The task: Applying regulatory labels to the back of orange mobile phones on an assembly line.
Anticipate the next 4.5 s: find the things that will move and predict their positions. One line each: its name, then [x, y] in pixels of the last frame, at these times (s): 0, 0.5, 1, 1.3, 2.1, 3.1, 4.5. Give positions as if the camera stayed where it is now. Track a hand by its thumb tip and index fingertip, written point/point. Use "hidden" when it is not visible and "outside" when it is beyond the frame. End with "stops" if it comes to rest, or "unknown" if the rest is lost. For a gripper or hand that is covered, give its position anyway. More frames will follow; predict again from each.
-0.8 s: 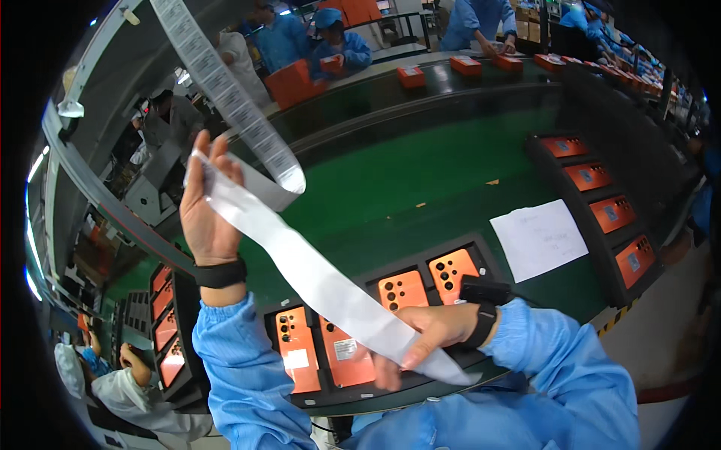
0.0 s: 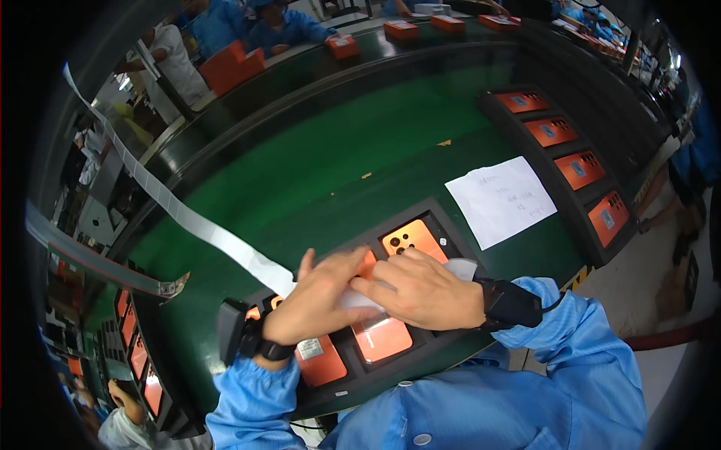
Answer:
long white label strip: [191, 219] [190, 252] [189, 257] [183, 254] [174, 233] [126, 141] [126, 141]
left hand: [366, 313]/[357, 258] [383, 297]/[375, 295] [389, 280]/[387, 283] [386, 287]/[386, 286] [350, 326]/[343, 266] unknown
right hand: [386, 298]/[362, 277] [412, 269]/[417, 269] [396, 269]/[412, 267] [385, 275]/[400, 273] [314, 251]/[352, 227] unknown

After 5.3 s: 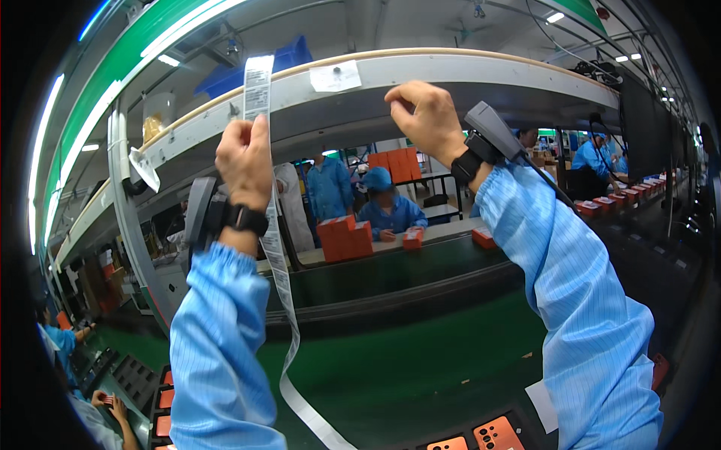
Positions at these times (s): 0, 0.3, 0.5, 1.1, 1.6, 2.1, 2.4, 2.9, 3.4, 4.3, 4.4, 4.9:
long white label strip: [286, 298] [286, 292] [307, 267] [195, 277] [189, 298] [337, 403] [251, 421] [56, 337] [198, 420] [288, 408] [305, 419] [272, 359]
black tray of four orange phones: [466, 441] [466, 441] [466, 441] [466, 441] [466, 441] [466, 441] [466, 441] [466, 441] [466, 441] outside outside outside
left hand: [264, 115]/[257, 131] [270, 162]/[225, 154] [275, 168]/[251, 161] [158, 142]/[175, 139] [147, 163]/[174, 130] [343, 438]/[350, 419] [280, 439]/[284, 435] unknown
right hand: [393, 101]/[387, 93] [365, 106]/[366, 101] [370, 92]/[359, 87] [344, 92]/[336, 85] [328, 96]/[321, 91] [564, 351]/[553, 338] [595, 415]/[592, 401] [540, 427]/[537, 414] [594, 398]/[590, 384] outside/[530, 439] [543, 445]/[548, 431] [572, 440]/[574, 409]

